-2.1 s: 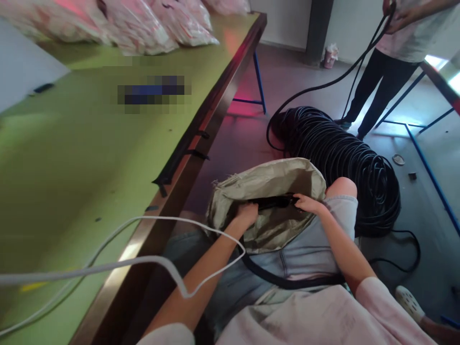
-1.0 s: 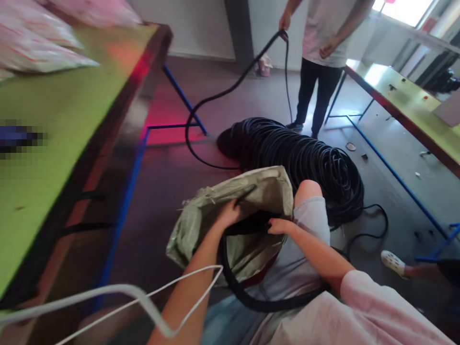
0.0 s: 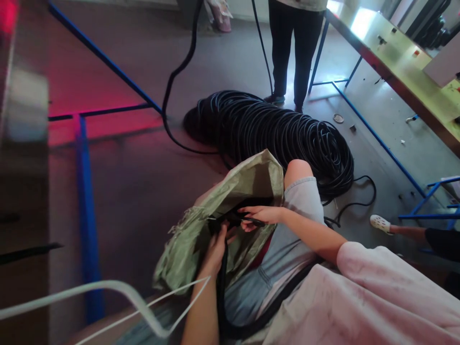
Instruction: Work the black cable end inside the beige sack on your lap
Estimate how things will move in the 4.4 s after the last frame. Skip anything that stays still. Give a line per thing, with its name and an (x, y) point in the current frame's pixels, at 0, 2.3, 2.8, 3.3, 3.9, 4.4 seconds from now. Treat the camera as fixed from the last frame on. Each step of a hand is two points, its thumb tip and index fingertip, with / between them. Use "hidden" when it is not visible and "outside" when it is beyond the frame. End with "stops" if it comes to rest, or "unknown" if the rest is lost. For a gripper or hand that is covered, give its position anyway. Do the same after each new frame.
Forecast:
black cable: (230, 220) (238, 215) stops
black-handled scissors: (248, 221) (258, 206) (261, 213) (260, 213) (255, 214) (257, 210)
right hand: (237, 224)/(234, 214) (253, 213)/(258, 210) (248, 217)/(259, 219) (246, 218)/(261, 220) (246, 223)/(260, 219) (253, 222)/(261, 212)

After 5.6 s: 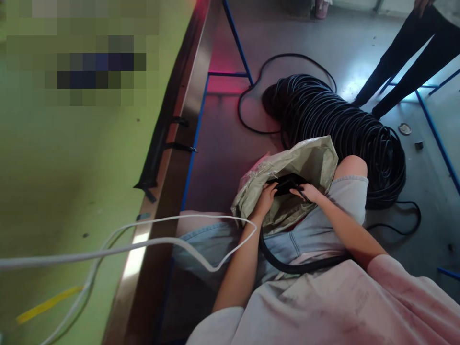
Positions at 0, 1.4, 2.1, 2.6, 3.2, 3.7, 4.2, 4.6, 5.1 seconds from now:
right hand: (289, 191)/(297, 196) (292, 191)/(298, 189) (292, 191)/(299, 193) (291, 191)/(299, 190) (290, 190)/(299, 192) (289, 182)/(299, 189) (289, 187)/(297, 189) (288, 194)/(296, 193) (286, 197)/(295, 197)

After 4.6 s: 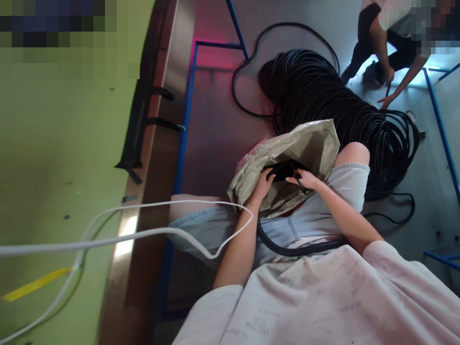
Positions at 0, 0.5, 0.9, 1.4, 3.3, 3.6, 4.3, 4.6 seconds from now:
right hand: (286, 180)/(295, 180) (284, 184)/(293, 184) (284, 185)/(292, 180) (284, 186)/(292, 179) (286, 177)/(293, 174) (286, 175)/(294, 170) (289, 177)/(297, 168) (294, 177)/(298, 169)

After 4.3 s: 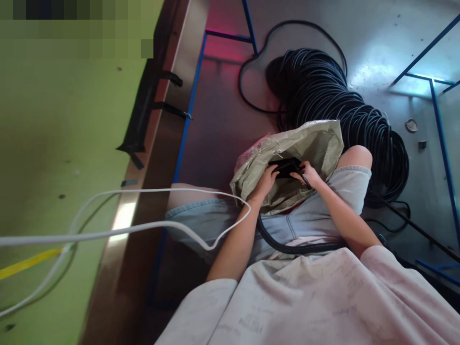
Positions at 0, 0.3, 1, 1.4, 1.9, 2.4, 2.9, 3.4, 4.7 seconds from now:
black cable: (285, 168) (286, 168) (284, 169) (285, 168) (281, 168) (285, 168) (281, 170) (271, 164) (276, 167)
black-handled scissors: (302, 172) (301, 172) (300, 172) (302, 171) (299, 173) (299, 171) (294, 170) (282, 169) (287, 169)
left hand: (277, 172)/(279, 166) (278, 173)/(279, 169) (276, 173)/(278, 168) (275, 171)/(277, 165) (271, 169)/(270, 163) (277, 172)/(277, 166) (274, 173)/(274, 168) (265, 169)/(263, 165) (267, 167)/(269, 168)
right hand: (290, 175)/(299, 167) (295, 175)/(299, 168) (290, 177)/(297, 166) (291, 173)/(300, 163) (288, 178)/(295, 164) (289, 176)/(297, 164) (283, 179)/(294, 161) (271, 176)/(289, 156) (276, 175)/(287, 151)

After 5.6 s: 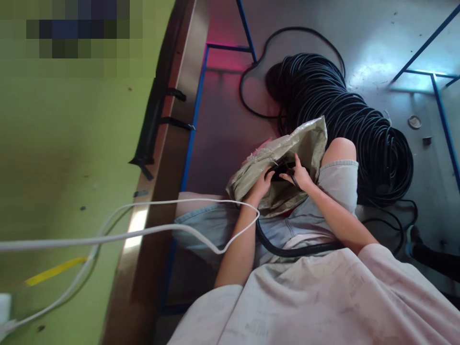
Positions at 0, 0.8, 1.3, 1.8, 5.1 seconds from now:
white power bank: (4, 309) (4, 309) (4, 309) (4, 309) (63, 238)
left hand: (271, 171)/(273, 168) (272, 172)/(277, 166) (272, 174)/(278, 172) (276, 174)/(281, 172) outside

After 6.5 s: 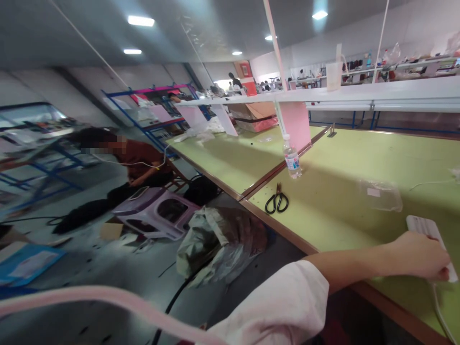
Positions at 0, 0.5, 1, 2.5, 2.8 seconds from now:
left hand: (450, 270)/(435, 271) (455, 274)/(442, 277) (439, 255)/(428, 255) (440, 259)/(434, 254) (439, 247)/(438, 246)

